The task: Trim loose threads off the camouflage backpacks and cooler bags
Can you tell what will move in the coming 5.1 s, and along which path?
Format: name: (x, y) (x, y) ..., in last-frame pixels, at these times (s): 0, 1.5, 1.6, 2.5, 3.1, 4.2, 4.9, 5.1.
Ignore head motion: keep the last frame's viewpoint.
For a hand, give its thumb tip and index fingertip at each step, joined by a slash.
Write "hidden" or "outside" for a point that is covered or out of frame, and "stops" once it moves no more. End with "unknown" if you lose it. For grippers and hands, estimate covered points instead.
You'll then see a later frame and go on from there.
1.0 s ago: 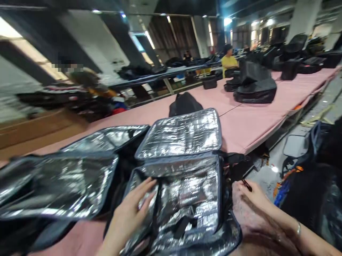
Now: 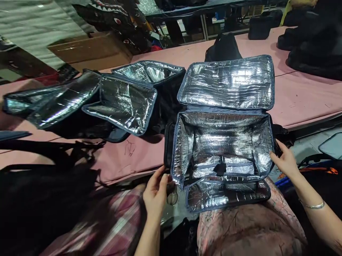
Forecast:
red-handled thread snips: (278, 147) (289, 153) (282, 153) (256, 161) (241, 165) (237, 162) hidden hidden
left hand: (166, 177)/(162, 169) (194, 170)/(194, 172) (197, 168)/(195, 172) (233, 199)/(233, 190) (234, 180)/(232, 172) (235, 179)/(232, 169) (203, 212)/(208, 211) (193, 206)/(198, 200)
right hand: (270, 152)/(271, 139) (282, 163)/(277, 165) (279, 156)/(281, 162) (287, 189)/(280, 191) (238, 175)/(238, 174) (232, 172)/(232, 168) (296, 179)/(284, 176) (291, 186)/(278, 184)

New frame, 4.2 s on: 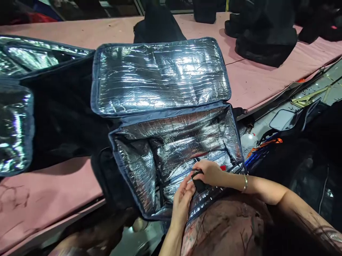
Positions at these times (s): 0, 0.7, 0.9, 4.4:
camouflage cooler bag with foil lining: (171, 142) (174, 143) (185, 147) (144, 145)
red-handled thread snips: (199, 164) hidden hidden (239, 159)
left hand: (196, 184)/(194, 173) (159, 244)/(167, 238) (147, 241)/(155, 228) unknown
right hand: (194, 177)/(193, 173) (254, 161)/(245, 161) (252, 168)/(242, 169) (236, 176)/(227, 174)

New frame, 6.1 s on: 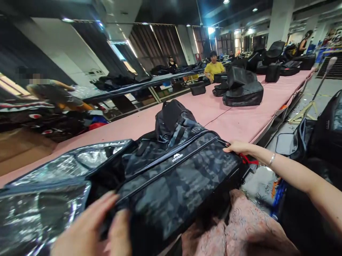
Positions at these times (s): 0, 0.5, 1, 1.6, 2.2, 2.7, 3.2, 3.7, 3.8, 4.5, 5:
camouflage cooler bag with foil lining: (179, 186) (182, 173) (180, 178) (180, 179) (180, 178) (182, 177) (181, 173) (172, 175) (176, 177) (176, 186) (183, 191)
red-handled thread snips: (229, 144) (241, 143) (234, 153) (236, 151) (221, 177) (212, 178) (227, 169) (246, 160) (248, 164) (234, 140) (245, 158)
right hand: (222, 151)/(227, 150) (234, 144)/(233, 147) (229, 155)/(228, 150) (228, 154)/(228, 148) (217, 182)/(215, 179) (209, 184)/(212, 184) (225, 173)/(222, 169) (244, 160)/(240, 160) (249, 162)/(242, 163) (232, 144)/(228, 147) (239, 157)/(240, 156)

